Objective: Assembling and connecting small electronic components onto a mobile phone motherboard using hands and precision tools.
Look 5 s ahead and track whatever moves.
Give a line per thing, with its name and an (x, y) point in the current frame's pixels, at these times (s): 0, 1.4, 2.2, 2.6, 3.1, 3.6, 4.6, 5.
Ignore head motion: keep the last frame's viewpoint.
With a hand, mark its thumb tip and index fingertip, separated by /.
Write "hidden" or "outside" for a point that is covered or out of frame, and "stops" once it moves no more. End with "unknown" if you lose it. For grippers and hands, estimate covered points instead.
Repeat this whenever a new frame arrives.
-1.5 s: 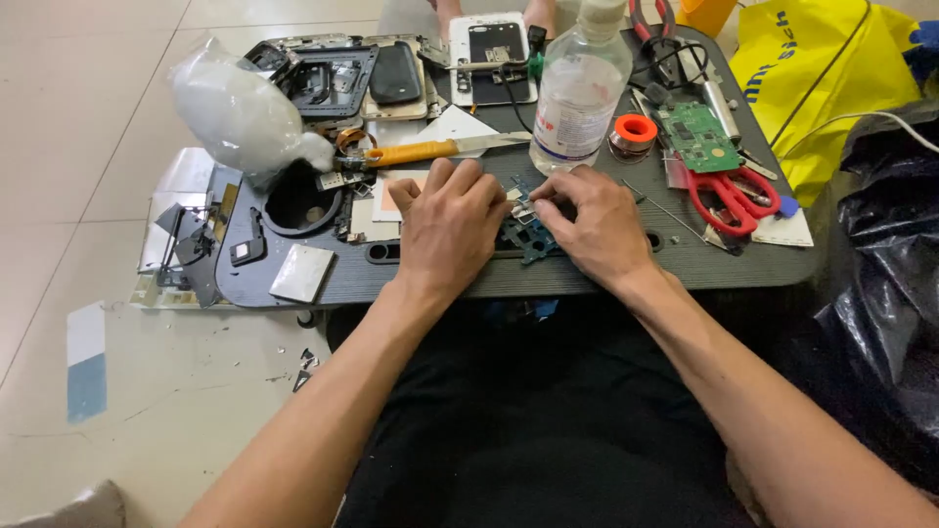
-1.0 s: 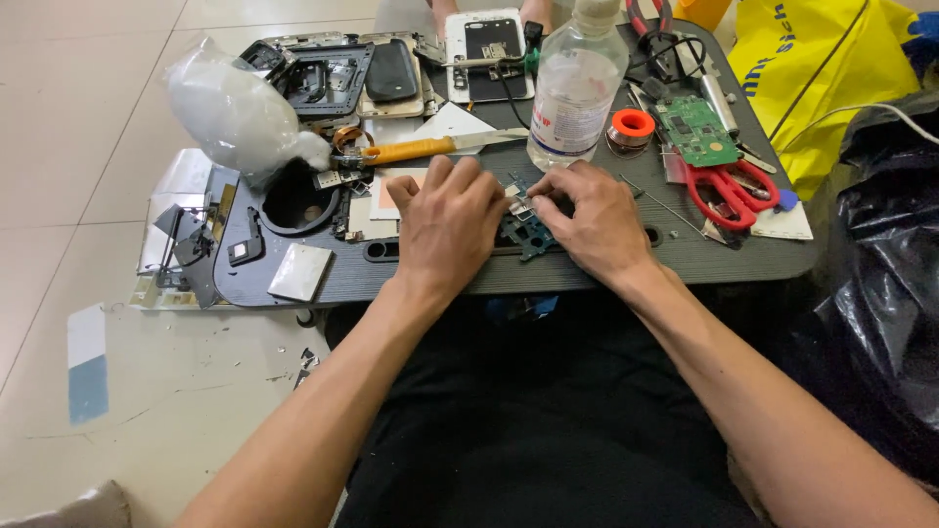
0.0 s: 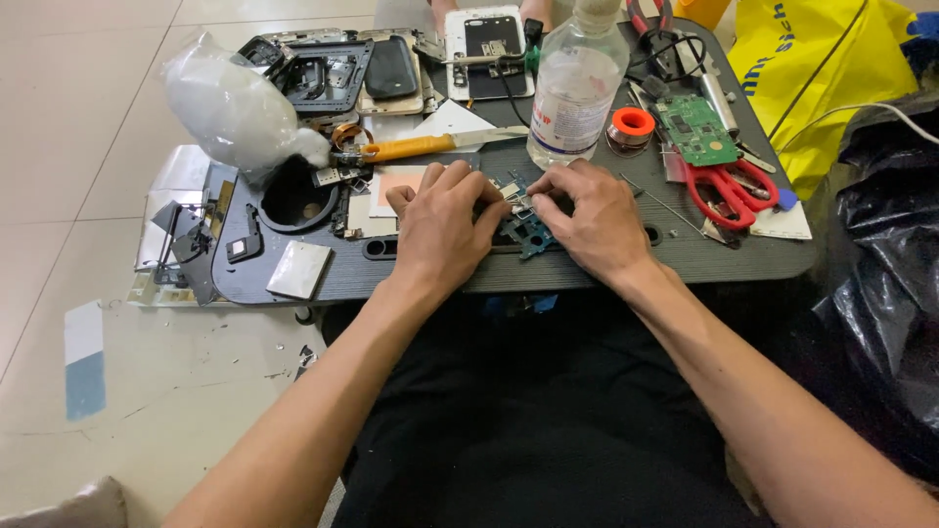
left hand: (504, 208)/(494, 206) (506, 199)/(495, 198) (506, 194)/(495, 198) (505, 198)/(495, 200) (504, 196)/(494, 198) (505, 193)/(495, 198) (499, 197)/(492, 199) (484, 194)/(474, 196)

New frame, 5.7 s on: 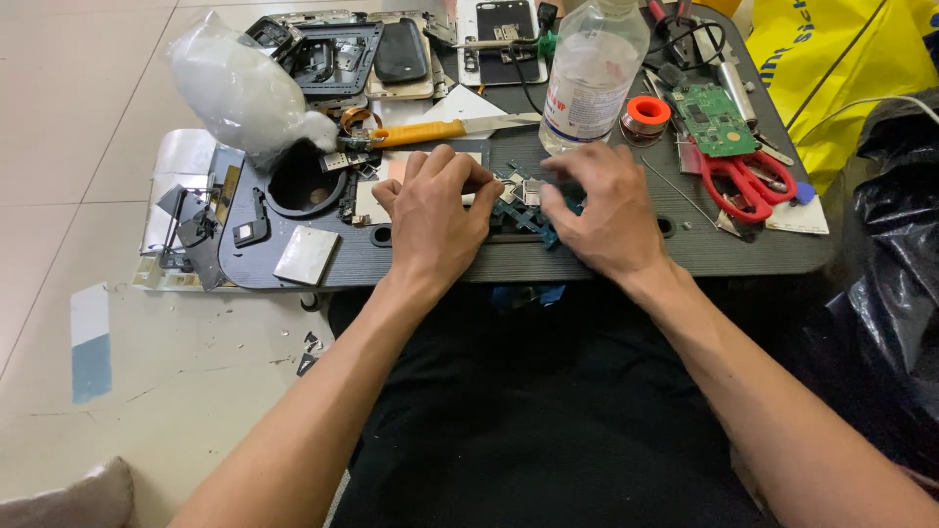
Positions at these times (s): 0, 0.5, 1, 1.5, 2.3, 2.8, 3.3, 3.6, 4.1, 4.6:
blue phone motherboard: (527, 205) (527, 207) (525, 208) (523, 211) (518, 206) (520, 200) (531, 194) (530, 196) (524, 192) (521, 186)
curved metal tweezers: (494, 180) (495, 182) (500, 196) (497, 186) (491, 173) (479, 167) (484, 177) (484, 180) (483, 168) (489, 176)
left hand: (495, 185)/(489, 186) (495, 185)/(490, 184) (501, 198)/(495, 197) (494, 193)/(488, 193) (493, 178)/(486, 176) (485, 173)/(475, 166) (489, 183)/(483, 183) stops
right hand: (542, 184)/(543, 169) (545, 181)/(543, 176) (534, 197)/(529, 183) (542, 201)/(528, 182) (527, 206)/(535, 186) (541, 190)/(543, 175) (548, 182)/(544, 173) (555, 178)/(549, 179) (536, 181)/(539, 165) (514, 195)/(535, 190)

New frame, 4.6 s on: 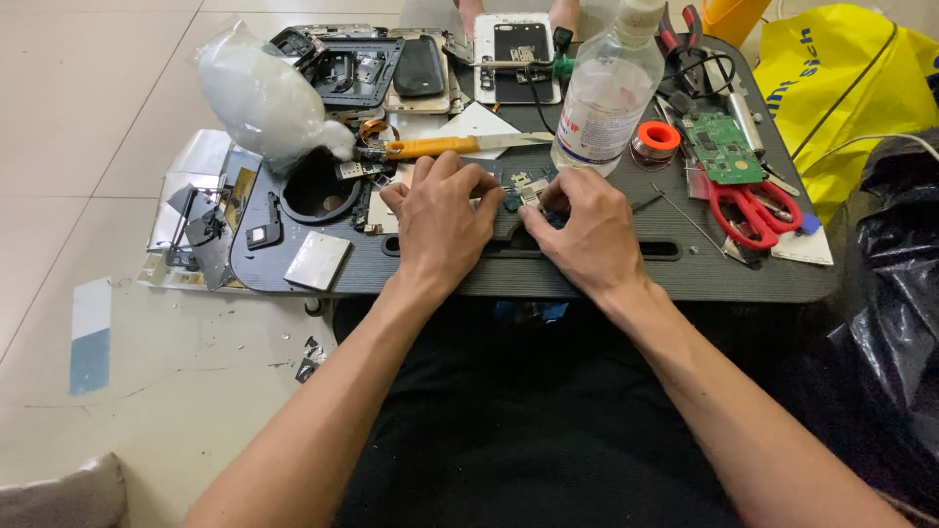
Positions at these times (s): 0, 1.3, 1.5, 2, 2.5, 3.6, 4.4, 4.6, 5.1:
blue phone motherboard: (531, 199) (538, 213) (539, 212) (553, 211) stops
curved metal tweezers: (499, 188) (509, 187) (507, 182) (507, 183) (503, 171) (349, 139) (427, 193) (434, 194) (466, 183)
plastic bag of cotton wool: (266, 100) (266, 100) (266, 100) (266, 100) (266, 100) (268, 98) (354, 128) (374, 110) (422, 91)
left hand: (495, 191)/(492, 190) (514, 194)/(507, 189) (510, 188)/(502, 184) (515, 190)/(504, 184) (511, 176)/(499, 171) (333, 155)/(345, 132) (426, 170)/(422, 157) (433, 167)/(431, 145) (481, 170)/(459, 124)
right hand: (523, 208)/(544, 204) (532, 193)/(534, 191) (536, 189)/(541, 192) (553, 165)/(571, 208) (562, 170)/(556, 194) (415, 195)/(411, 182) (438, 163)/(448, 188) (454, 155)/(447, 188) (495, 152)/(477, 186)

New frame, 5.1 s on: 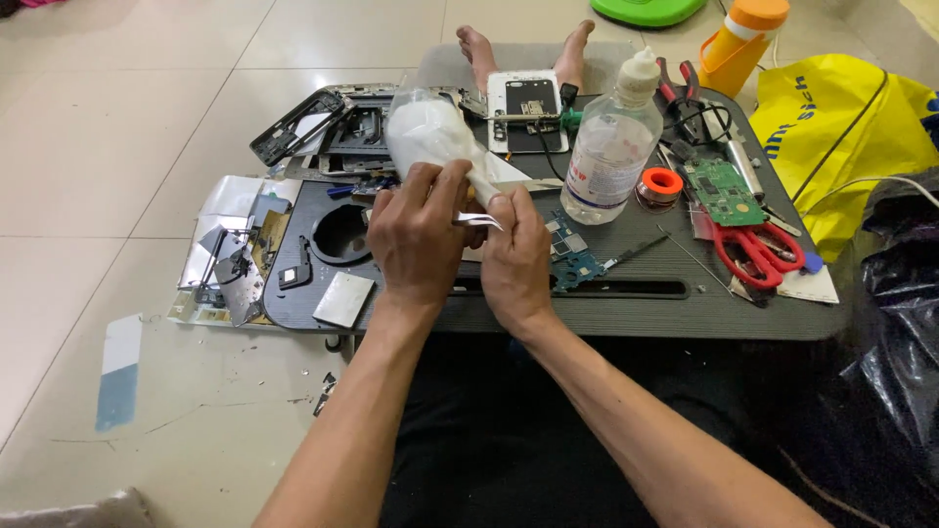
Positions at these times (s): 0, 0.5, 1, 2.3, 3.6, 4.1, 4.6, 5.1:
curved metal tweezers: (471, 219) (453, 187) (427, 164) (461, 212) (528, 202) (532, 207) (537, 214) (538, 221)
plastic bag of cotton wool: (431, 141) (428, 120) (370, 116) stops
small cotton wad: (494, 197) (516, 211) (530, 222) (530, 199) (590, 213) (577, 220) stops
strip of cotton wool: hidden (492, 185) (477, 216) (447, 220) (333, 227) stops
left hand: (485, 206)/(464, 165) (442, 149)/(441, 139) (401, 172)/(405, 117) (456, 195)/(449, 200) (544, 208)/(527, 200) (535, 214)/(527, 203) (548, 225)/(535, 212) (552, 230)/(542, 217)
right hand: (498, 191)/(481, 222) (521, 201)/(498, 228) (529, 227)/(525, 213) (541, 205)/(529, 185) (583, 211)/(584, 221) (573, 222)/(562, 211) (561, 227)/(563, 214) (559, 229)/(573, 224)

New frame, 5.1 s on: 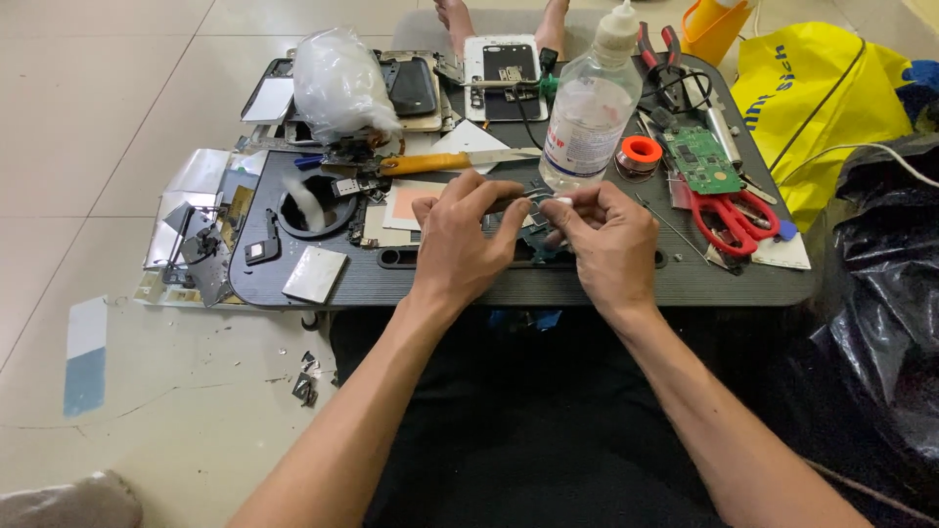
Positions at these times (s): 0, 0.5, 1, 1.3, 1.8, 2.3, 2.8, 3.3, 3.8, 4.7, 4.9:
right hand: (541, 204)/(555, 199) (557, 191)/(551, 199) (580, 180)/(562, 203) (582, 180)/(561, 202) (572, 179)/(555, 193) (552, 199)/(554, 189) (560, 192)/(556, 194) (557, 194)/(561, 190) (547, 206)/(553, 184) stops

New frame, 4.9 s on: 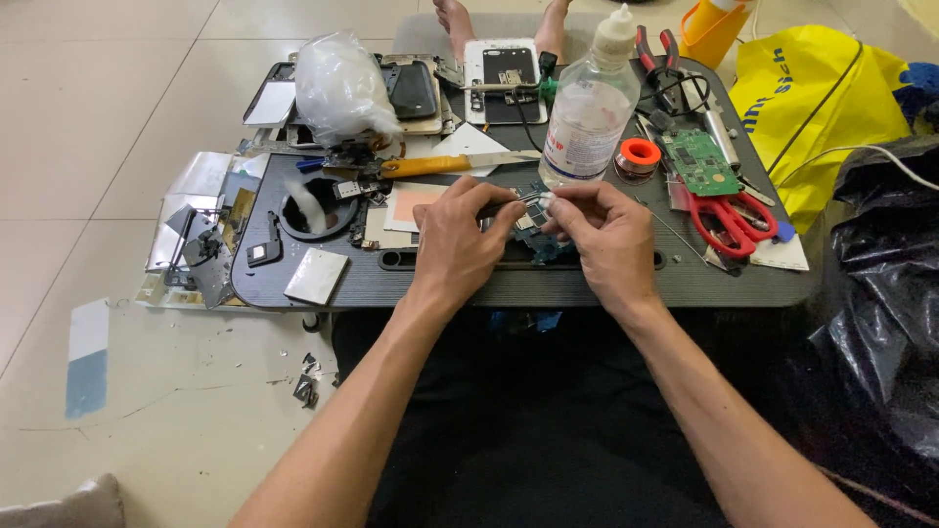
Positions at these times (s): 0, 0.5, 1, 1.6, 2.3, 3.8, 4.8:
small cotton wad: (547, 198) (550, 199) (550, 198) (550, 204) (551, 201) (527, 186) (528, 186)
clear plastic bottle with nozzle: (591, 111) (591, 111) (591, 111) (591, 111) (591, 111) (627, 172) (617, 178)
left hand: (526, 203)/(514, 197) (525, 204)/(517, 202) (526, 209)/(516, 201) (526, 209)/(519, 205) (526, 209)/(518, 197) (504, 198)/(498, 206) (503, 200)/(496, 197)
right hand: (552, 205)/(555, 192) (554, 198)/(554, 190) (555, 196)/(555, 193) (556, 207)/(549, 194) (561, 204)/(555, 195) (639, 199)/(644, 127) (644, 202)/(626, 136)

